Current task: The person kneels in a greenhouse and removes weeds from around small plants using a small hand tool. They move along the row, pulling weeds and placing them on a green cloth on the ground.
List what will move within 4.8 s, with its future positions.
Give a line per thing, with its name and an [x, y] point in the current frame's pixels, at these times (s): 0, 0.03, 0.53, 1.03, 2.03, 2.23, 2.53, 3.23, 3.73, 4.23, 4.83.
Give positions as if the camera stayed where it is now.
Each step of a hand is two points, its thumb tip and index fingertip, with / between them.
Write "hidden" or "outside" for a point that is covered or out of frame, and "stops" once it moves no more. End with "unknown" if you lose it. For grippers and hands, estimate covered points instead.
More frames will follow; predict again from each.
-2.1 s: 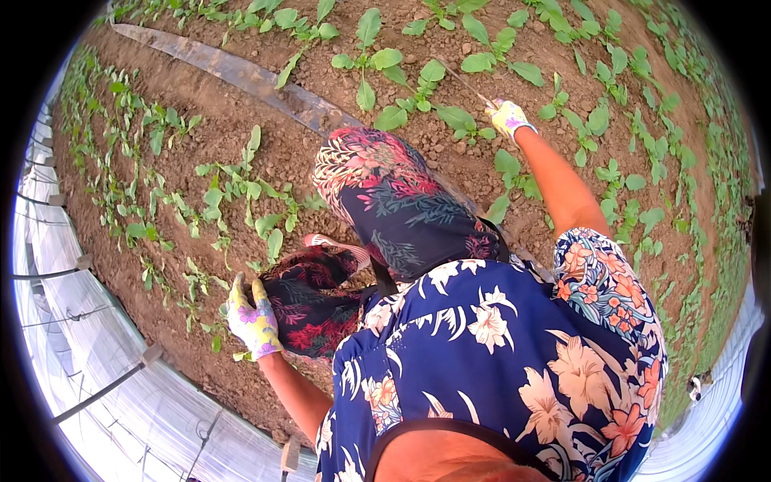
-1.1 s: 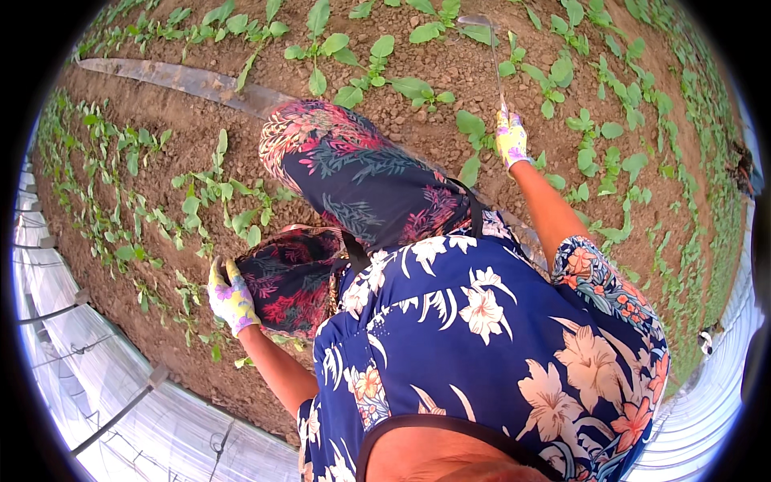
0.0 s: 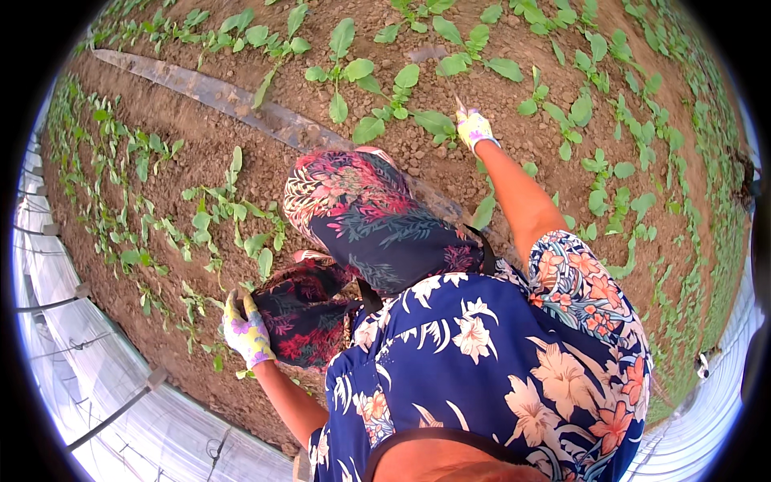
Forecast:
small metal hand hoe: [451, 84] [454, 90] [421, 84] [401, 118] [197, 191] [174, 169] [161, 167] [205, 175] [251, 207] [228, 203] [200, 200]
left hand: [245, 298]/[232, 294] [246, 296]/[233, 291] [242, 313]/[228, 308] [248, 350]/[243, 352] [219, 304]/[215, 296] [204, 281]/[202, 269] [190, 269]/[186, 253] [201, 285]/[193, 267] [212, 303]/[206, 291] [214, 305]/[203, 291] [200, 285]/[190, 269]
right hand: [456, 112]/[467, 115] [458, 114]/[469, 118] [437, 107]/[448, 109] [414, 148]/[428, 142] [211, 191]/[223, 196] [181, 170]/[193, 170] [168, 169]/[178, 160] [217, 184]/[227, 172] [267, 222]/[278, 208] [243, 220]/[256, 210] [209, 208]/[220, 198]

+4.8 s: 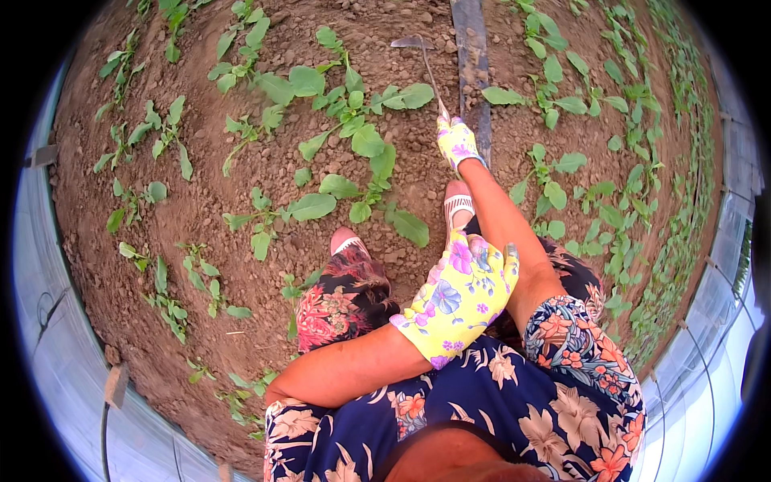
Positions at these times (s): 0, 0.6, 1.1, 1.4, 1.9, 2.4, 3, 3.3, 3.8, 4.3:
small metal hand hoe: [435, 88] [460, 34] [447, 39] [430, 20] [405, 84] [410, 100] [418, 101] [383, 126] [385, 116] [605, 332]
left hand: [483, 283]/[504, 248] [470, 282]/[490, 242] [481, 295]/[505, 252] [464, 290]/[480, 245] [465, 300]/[482, 261] [457, 320]/[476, 287] [447, 331]/[466, 300] [453, 328]/[470, 300] [455, 338]/[473, 311] [503, 408]/[493, 393]
right hand: [440, 116]/[450, 124] [455, 63]/[462, 69] [448, 62]/[454, 75] [427, 46]/[437, 55] [411, 120]/[423, 120] [422, 142]/[437, 142] [424, 144]/[439, 143] [401, 160]/[415, 152] [401, 147]/[415, 141] [541, 325]/[521, 296]

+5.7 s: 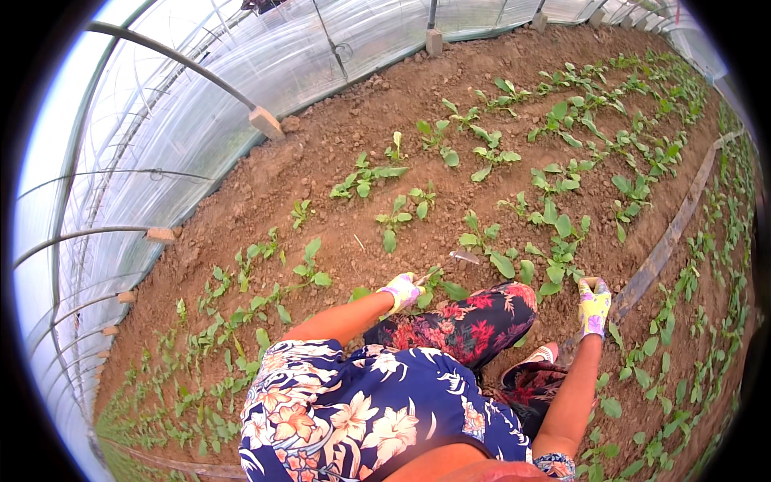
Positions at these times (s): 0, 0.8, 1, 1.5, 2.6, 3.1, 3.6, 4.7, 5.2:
small metal hand hoe: [434, 270] [428, 276] [414, 257] [429, 237] [470, 193] [405, 242] [446, 211] [414, 248] [424, 251]
left hand: [425, 291]/[418, 288] [420, 294]/[413, 293] [404, 281]/[399, 277] [424, 254]/[418, 250] [460, 205]/[457, 199] [389, 257]/[389, 250] [434, 225]/[434, 218] [399, 265]/[400, 257] [407, 267]/[410, 257]
right hand: [582, 281]/[584, 282] [585, 289]/[586, 290] [576, 270]/[579, 278] [571, 268]/[574, 273] [559, 252]/[560, 257] [550, 257]/[553, 261] [552, 255]/[553, 258] [580, 302]/[584, 306] [578, 341]/[581, 345]

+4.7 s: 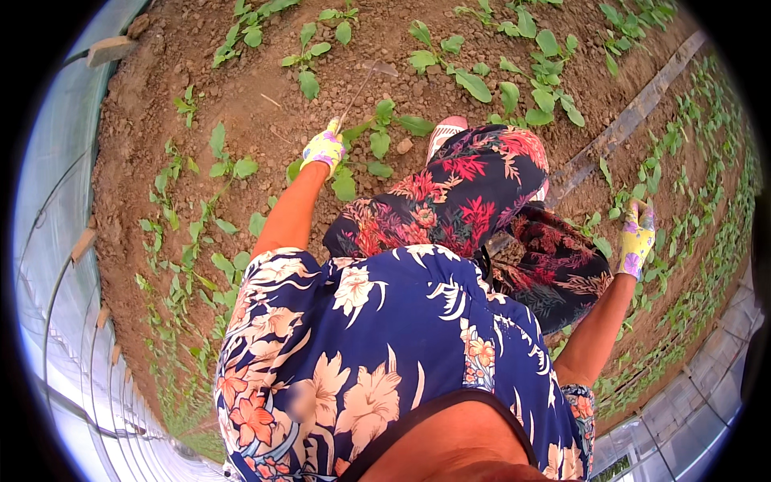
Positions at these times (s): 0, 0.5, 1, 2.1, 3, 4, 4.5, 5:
small metal hand hoe: [353, 100] [372, 102] [415, 95] [367, 47] [258, 188] [264, 51] [277, 44] [247, 108]
left hand: [338, 134]/[334, 120] [354, 136]/[352, 117] [391, 118]/[393, 102] [360, 70]/[353, 66] [247, 221]/[242, 214] [266, 71]/[262, 63] [277, 69]/[271, 63] [253, 133]/[245, 126]
right hand: [634, 201]/[632, 201] [625, 252]/[624, 251] [625, 250]/[623, 249] [619, 242]/[616, 241] [607, 255]/[606, 255] [606, 232]/[605, 238] stops

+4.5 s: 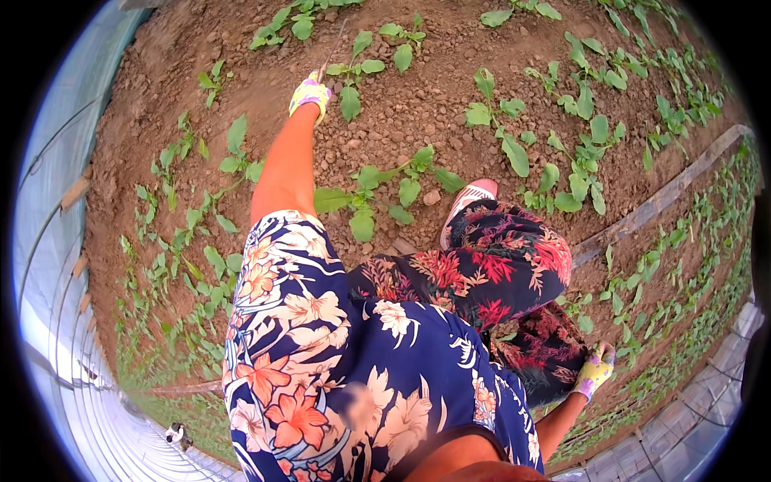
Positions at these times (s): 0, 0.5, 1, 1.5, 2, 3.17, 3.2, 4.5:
small metal hand hoe: [330, 55] [279, 126] [255, 86] [284, 102] [301, 83] [253, 162] [260, 168] [294, 93]
left hand: [324, 87]/[317, 76] [281, 160]/[272, 146] [278, 100]/[275, 101] [297, 128]/[283, 119] [314, 112]/[300, 101] [277, 211]/[263, 195] [279, 216]/[265, 199] [299, 119]/[289, 107]

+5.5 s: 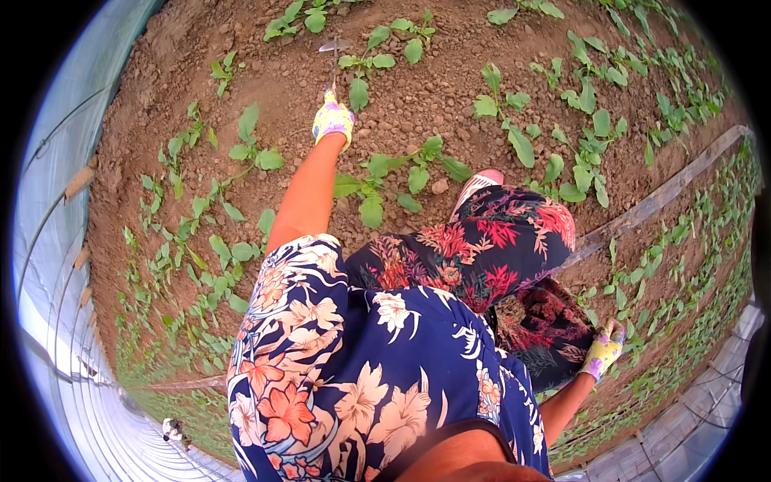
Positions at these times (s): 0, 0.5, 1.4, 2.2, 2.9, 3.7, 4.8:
small metal hand hoe: [334, 75] [353, 51] [365, 60] [302, 115] [302, 146] [280, 131] [266, 179]
left hand: [341, 105]/[328, 92] [362, 71]/[355, 67] [363, 80]/[357, 70] [312, 152]/[299, 138] [304, 178]/[295, 161] [287, 162]/[276, 148] [277, 215]/[265, 201]
right hand: [612, 321]/[609, 321] [614, 316]/[612, 317] [618, 315]/[614, 315] [608, 327]/[606, 328] [603, 339]/[603, 336] [601, 337]/[600, 337] [595, 342]/[594, 342]

